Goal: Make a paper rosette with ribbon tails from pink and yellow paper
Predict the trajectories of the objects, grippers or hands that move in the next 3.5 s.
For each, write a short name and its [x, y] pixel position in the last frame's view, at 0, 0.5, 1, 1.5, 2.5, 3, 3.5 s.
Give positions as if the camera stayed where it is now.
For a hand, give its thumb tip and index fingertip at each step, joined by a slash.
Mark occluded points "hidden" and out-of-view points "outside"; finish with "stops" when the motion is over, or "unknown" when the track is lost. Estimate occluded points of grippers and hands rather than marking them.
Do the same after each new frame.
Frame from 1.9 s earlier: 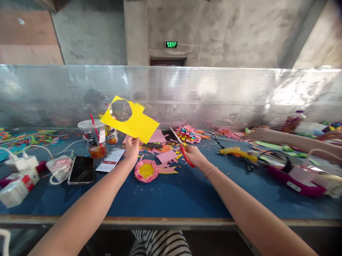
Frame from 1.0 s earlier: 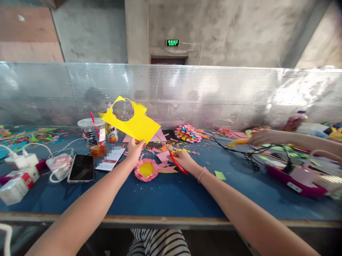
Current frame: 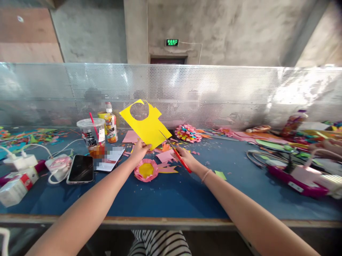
yellow paper sheet with round hole: [146, 125] [146, 124] [146, 124] [147, 125] [151, 127] stops

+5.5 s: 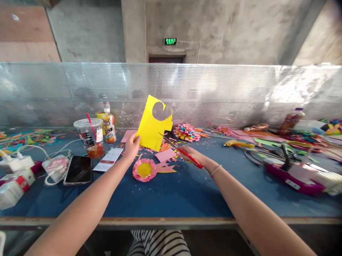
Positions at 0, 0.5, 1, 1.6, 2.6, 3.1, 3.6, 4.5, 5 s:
yellow paper sheet with round hole: [154, 124] [160, 127] [152, 122] [152, 122] [159, 131] [145, 120] [149, 123] [160, 129] [158, 126]
left hand: [142, 137]/[143, 133] [144, 138]/[146, 133] [141, 136]/[141, 134] [147, 139]/[146, 138] [158, 147]/[157, 143] [138, 135]/[138, 136] unknown
right hand: [175, 153]/[178, 156] [175, 154]/[180, 159] [175, 151]/[181, 157] [174, 149]/[177, 159] [174, 144]/[175, 155] [173, 157]/[180, 158] [176, 149]/[182, 156] [175, 152]/[183, 157] [174, 154]/[179, 154]

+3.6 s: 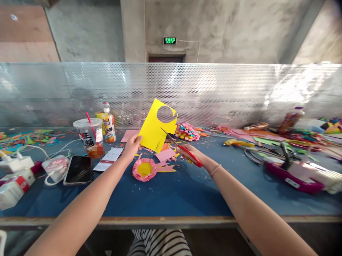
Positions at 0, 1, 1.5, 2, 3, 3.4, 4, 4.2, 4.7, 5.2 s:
yellow paper sheet with round hole: [149, 123] [159, 128] [158, 126] [139, 138] stops
red and yellow scissors: [181, 147] [180, 149] [179, 151] [184, 154] [192, 154] [192, 154] [192, 154] [192, 154] [183, 155] [186, 154]
small yellow paper strip: hidden hidden [165, 156] [165, 156] [160, 155] [161, 153] [162, 161] [162, 156] [151, 144] [149, 143]
right hand: [175, 149]/[181, 155] [174, 152]/[183, 157] [174, 154]/[178, 154] [185, 149]/[189, 144] [169, 153]/[163, 154] [169, 150]/[167, 150] [169, 153]/[166, 155] [173, 148]/[171, 146] [187, 158]/[189, 153] [191, 159]/[191, 152]

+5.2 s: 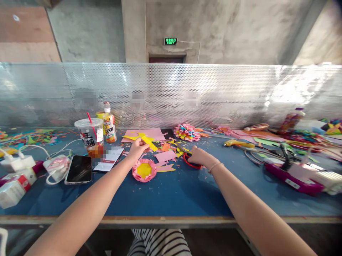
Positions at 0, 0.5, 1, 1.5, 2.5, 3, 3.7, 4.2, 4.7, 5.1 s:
red and yellow scissors: [186, 154] [188, 153] [188, 149] [172, 155] [166, 154] [167, 154] stops
small yellow paper strip: [149, 143] [149, 143] [149, 142] [146, 137] [147, 137] [147, 136] [146, 134] [149, 136] stops
left hand: [150, 144]/[147, 142] [151, 145]/[149, 143] [150, 143]/[148, 142] [148, 137]/[145, 138] [148, 136]/[146, 137] [148, 136]/[146, 137] [146, 135]/[147, 138] [148, 137]/[149, 138] [148, 138]/[149, 138] [146, 136]/[146, 141]
right hand: [191, 159]/[192, 152] [191, 157]/[193, 153] [185, 149]/[190, 146] [168, 155]/[170, 153] [164, 157]/[164, 155] unknown

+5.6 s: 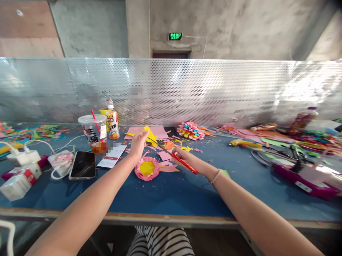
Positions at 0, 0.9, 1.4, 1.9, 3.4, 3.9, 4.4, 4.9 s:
small yellow paper strip: [151, 135] [147, 132] [145, 131] [145, 131] [152, 136] stops
left hand: [148, 131]/[143, 140] [145, 130]/[143, 134] [143, 129]/[142, 131] [142, 129]/[140, 131] [151, 133]/[147, 133] [154, 134]/[147, 133] [154, 134]/[146, 129] [157, 135]/[150, 134]

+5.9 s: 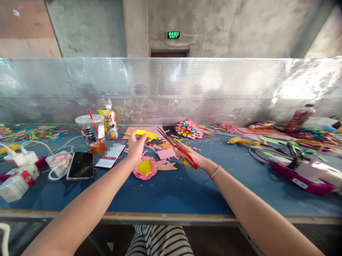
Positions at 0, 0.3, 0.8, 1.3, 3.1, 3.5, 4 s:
red and yellow scissors: [177, 147] [178, 155] stops
small yellow paper strip: [146, 134] [148, 138] [153, 141] [154, 139] [161, 144] [165, 147] [163, 151]
yellow hot glue gun: [242, 142] [242, 142] [242, 142] [242, 142] [239, 140] [218, 124] [188, 137]
left hand: [148, 133]/[143, 132] [150, 138]/[143, 132] [155, 140]/[152, 138] [157, 144]/[153, 139] [159, 146]/[161, 146] [161, 149]/[161, 149] [161, 150]/[162, 150]
right hand: [174, 151]/[177, 152] [178, 155]/[181, 149] [177, 152]/[177, 152] [177, 154]/[178, 155] [247, 141]/[245, 141] [222, 132]/[225, 122] [190, 144]/[195, 136]

